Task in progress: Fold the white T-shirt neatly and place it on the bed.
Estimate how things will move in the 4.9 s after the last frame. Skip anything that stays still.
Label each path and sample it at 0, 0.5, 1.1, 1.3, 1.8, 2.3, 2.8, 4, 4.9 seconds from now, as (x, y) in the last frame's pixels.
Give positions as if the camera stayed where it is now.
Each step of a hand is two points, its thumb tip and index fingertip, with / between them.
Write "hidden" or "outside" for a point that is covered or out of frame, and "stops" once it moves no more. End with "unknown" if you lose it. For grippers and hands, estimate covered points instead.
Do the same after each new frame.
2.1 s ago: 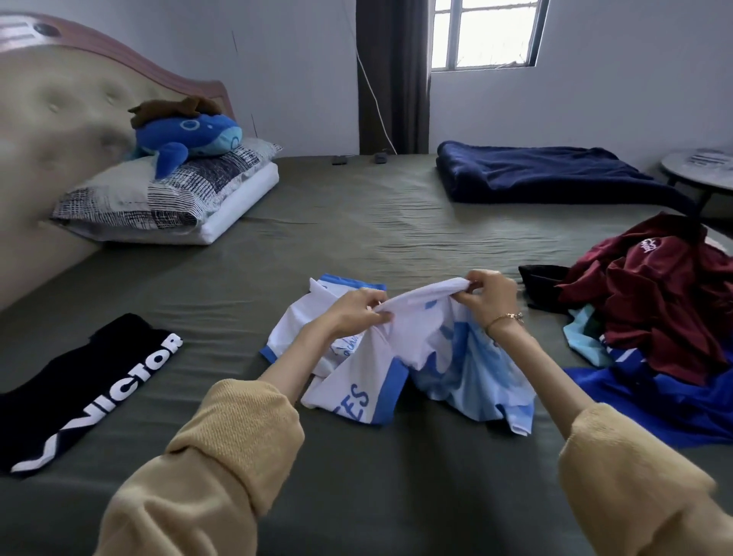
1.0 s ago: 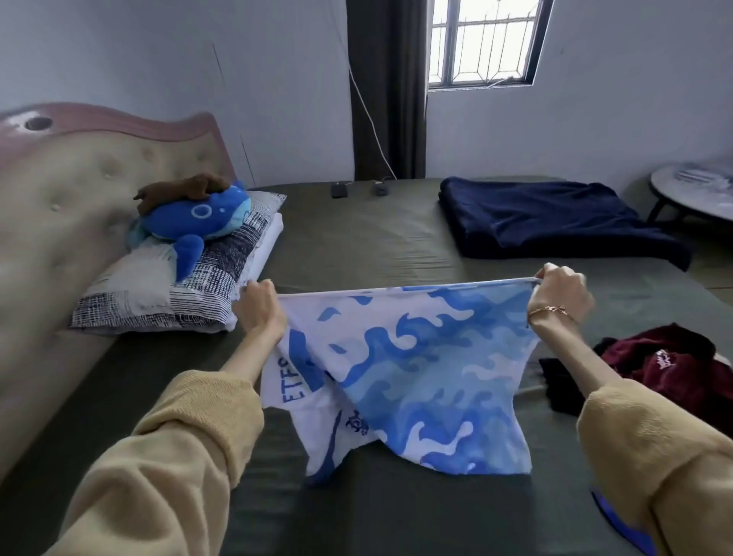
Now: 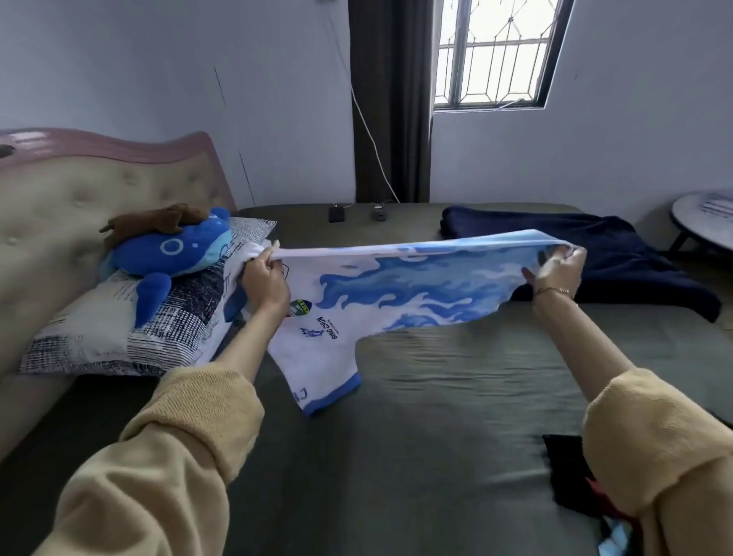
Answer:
white T-shirt with blue flame print: (395, 292) (385, 410) (394, 505) (399, 533) outside outside outside outside outside
left hand: (272, 256)/(273, 246) (277, 468)/(283, 460) outside outside outside outside outside outside outside
right hand: (560, 246)/(551, 247) (550, 444)/(548, 441) outside outside outside outside outside outside outside

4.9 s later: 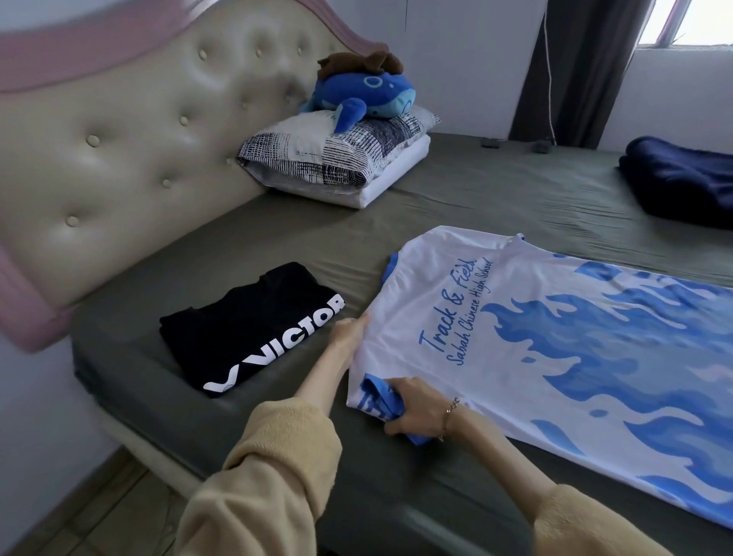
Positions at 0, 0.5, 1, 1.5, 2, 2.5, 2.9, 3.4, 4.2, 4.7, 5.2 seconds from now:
white T-shirt with blue flame print: (555, 350) (551, 349) (554, 355) (565, 367) (564, 363) (568, 364) (572, 369) (573, 369) (551, 348) (527, 320) (508, 299)
left hand: (372, 315)/(372, 329) (348, 330)/(361, 309) (352, 346)/(341, 336) (356, 399)/(349, 402) (348, 401)/(341, 397) (340, 401)/(336, 398) (350, 400)/(331, 393) (403, 409)/(408, 381) (383, 286)/(374, 281) (411, 245)/(407, 255) (433, 230)/(423, 243)
right hand: (379, 423)/(385, 405) (398, 432)/(386, 424) (436, 386)/(443, 395) (436, 414)/(449, 412) (449, 411)/(471, 422) (456, 448)/(475, 446) (467, 458)/(488, 461) (548, 445)/(541, 421) (465, 321)/(453, 316) (462, 283)/(454, 286) (482, 240)/(486, 231)

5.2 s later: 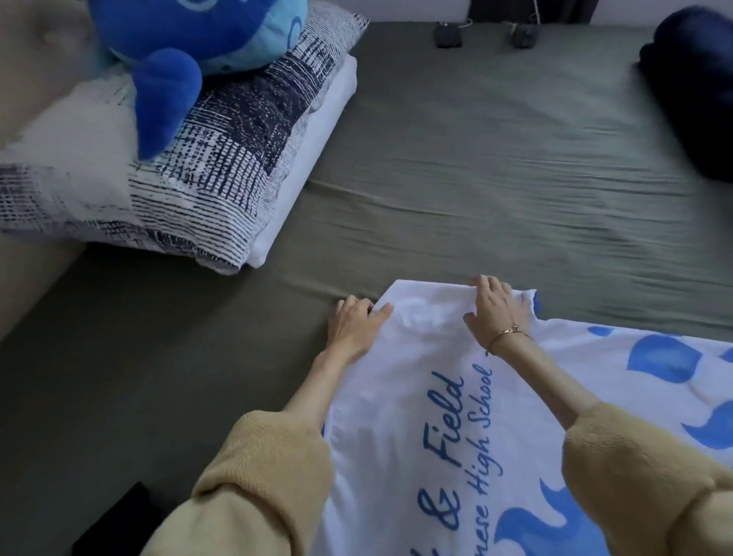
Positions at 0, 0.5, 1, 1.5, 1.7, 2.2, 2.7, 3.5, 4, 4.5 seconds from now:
white T-shirt with blue flame print: (533, 459) (535, 443) (532, 439) (528, 438) (527, 437) (550, 443) (580, 474) (585, 518) outside outside
left hand: (388, 302)/(375, 326) (416, 267)/(412, 280) (418, 263)/(414, 255) (434, 247)/(429, 237) (421, 253)/(439, 230) (501, 309)/(483, 273) (590, 348)/(571, 305) outside/(727, 498) outside outside
right hand: (471, 308)/(475, 283) (506, 282)/(527, 304) (507, 283)/(516, 266) (513, 287)/(522, 266) (514, 285)/(525, 267) (529, 312)/(524, 281) outside outside outside outside

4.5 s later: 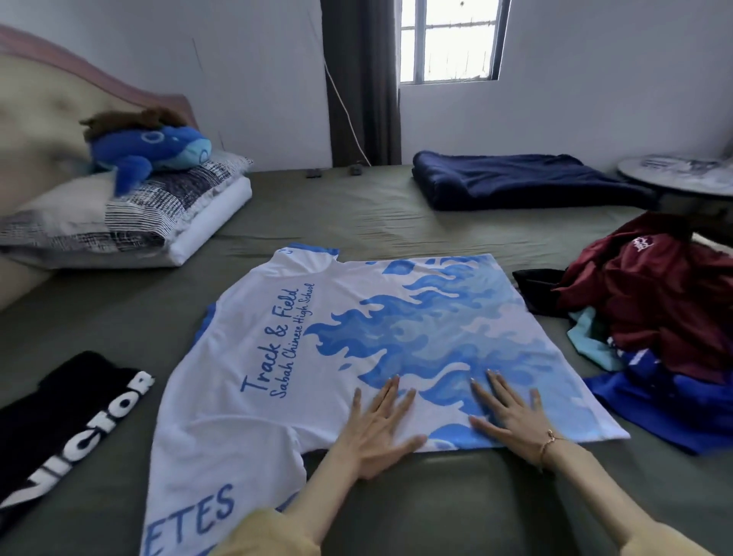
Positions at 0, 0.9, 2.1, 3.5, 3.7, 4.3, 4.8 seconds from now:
white T-shirt with blue flame print: (366, 350) (367, 341) (372, 323) (348, 327) (345, 328) (334, 320) (333, 317)
left hand: (426, 435)/(413, 383) (374, 382)/(378, 372) (368, 340)/(360, 324) (205, 415)/(224, 364) (204, 421)/(235, 374) (203, 357)/(202, 371) (218, 317)/(215, 323)
right hand: (476, 419)/(474, 371) (556, 388)/(542, 382) (477, 337)/(481, 324) (326, 460)/(296, 423) (338, 456)/(296, 425) (282, 300)/(285, 304) (291, 262)/(291, 266)

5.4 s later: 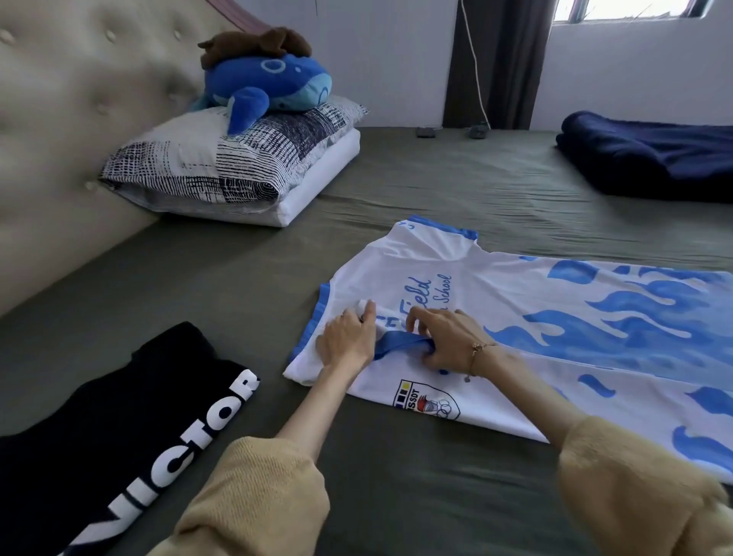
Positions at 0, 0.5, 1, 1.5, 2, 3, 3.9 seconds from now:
white T-shirt with blue flame print: (504, 342) (524, 341) (543, 344) (551, 351) (553, 363) (616, 541) (589, 504)
left hand: (369, 302)/(360, 327) (360, 330)/(331, 316) (441, 414)/(442, 355) (406, 410)/(448, 350) (396, 418)/(438, 361) outside/(429, 534) (439, 489)/(425, 486)
right hand: (423, 349)/(407, 323) (478, 359)/(441, 350) (573, 444)/(545, 375) outside/(705, 402) outside/(708, 416) outside outside

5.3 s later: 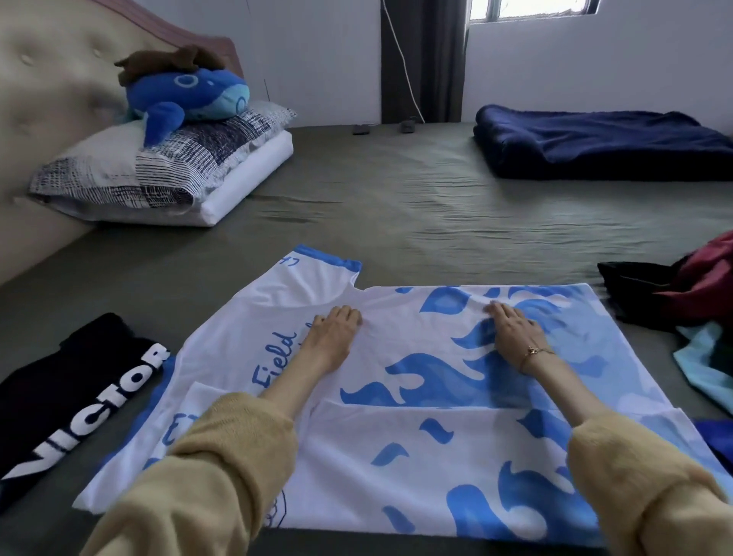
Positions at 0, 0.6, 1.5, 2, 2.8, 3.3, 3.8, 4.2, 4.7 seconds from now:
white T-shirt with blue flame print: (401, 395) (395, 400) (404, 414) (404, 418) (400, 422) (377, 412) (361, 409) (380, 412) (376, 426)
left hand: (345, 326)/(359, 313) (344, 311)/(358, 274) (304, 361)/(315, 357) (320, 374)/(331, 369) (294, 367)/(313, 352) (215, 367)/(232, 362) (200, 371)/(200, 374) (187, 396)/(198, 397) (174, 424)/(211, 405)
right hand: (504, 329)/(488, 307) (505, 302)/(498, 290) (570, 384)/(556, 366) (581, 385)/(564, 372) (393, 377)/(388, 365) (283, 328)/(304, 336) (227, 389)/(217, 386) (253, 387)/(257, 370) (250, 407)/(252, 390)

